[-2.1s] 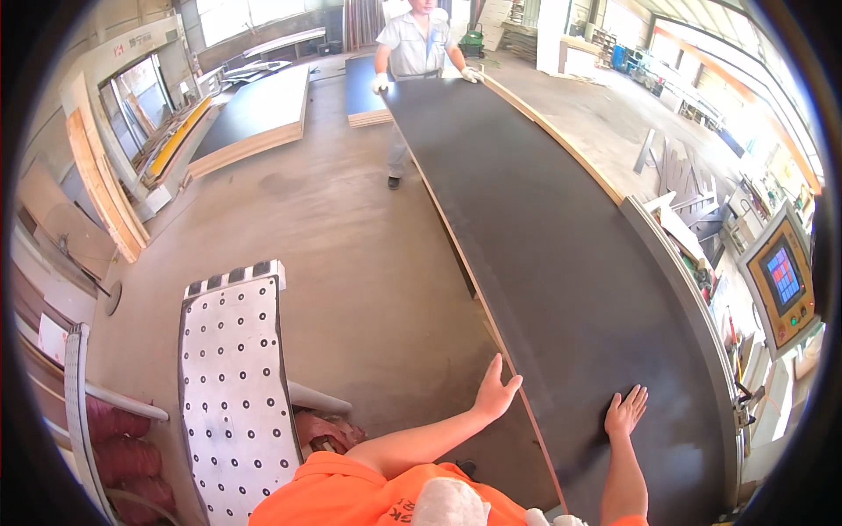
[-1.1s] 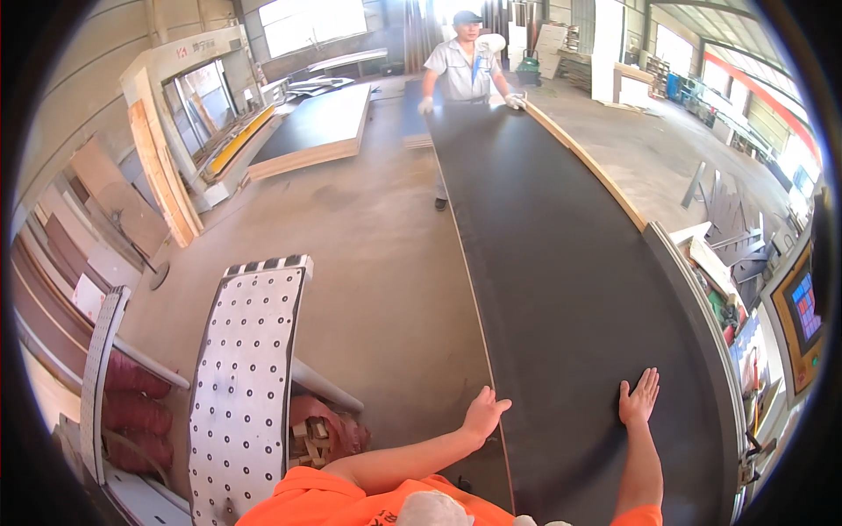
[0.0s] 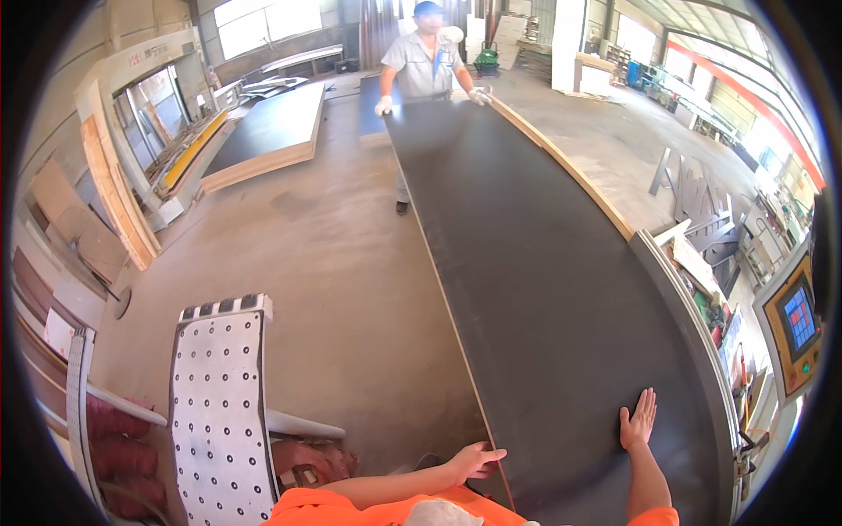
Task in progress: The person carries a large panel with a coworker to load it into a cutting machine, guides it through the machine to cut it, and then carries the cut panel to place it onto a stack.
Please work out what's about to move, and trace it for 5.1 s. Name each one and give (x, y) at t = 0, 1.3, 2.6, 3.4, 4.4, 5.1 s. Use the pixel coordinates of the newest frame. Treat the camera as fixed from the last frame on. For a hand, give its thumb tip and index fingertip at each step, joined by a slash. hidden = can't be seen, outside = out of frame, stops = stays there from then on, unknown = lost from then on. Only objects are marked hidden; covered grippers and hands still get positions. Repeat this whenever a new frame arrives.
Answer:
large black laminated panel: (553, 276) (551, 286) (587, 414) (561, 372) (401, 203) (333, 145)
left hand: (503, 449)/(492, 447) (522, 493)/(525, 494) outside/(509, 525) outside (366, 352)/(370, 355) (291, 224)/(294, 232)

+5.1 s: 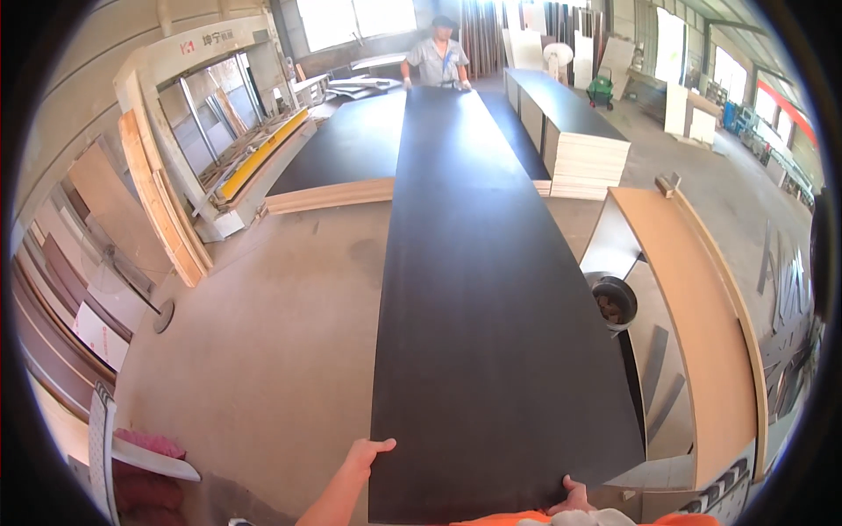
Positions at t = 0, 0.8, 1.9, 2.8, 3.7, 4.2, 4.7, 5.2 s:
large black laminated panel: (474, 270) (469, 139) (488, 133) (503, 165) (503, 169) (504, 171) (505, 164) (503, 158)
left hand: (395, 440)/(398, 442) (418, 233)/(415, 251) (443, 170)/(441, 179) (470, 177)/(462, 182) (474, 178)/(466, 182) (472, 177)/(466, 181) (472, 179)/(467, 183) (476, 183)/(471, 187)
right hand: (566, 474)/(552, 475) (535, 243)/(527, 251) (508, 185)/(506, 189) (521, 178)/(529, 176) (542, 180)/(553, 176) (542, 179)/(554, 178) (538, 184)/(549, 180) (543, 186)/(544, 193)

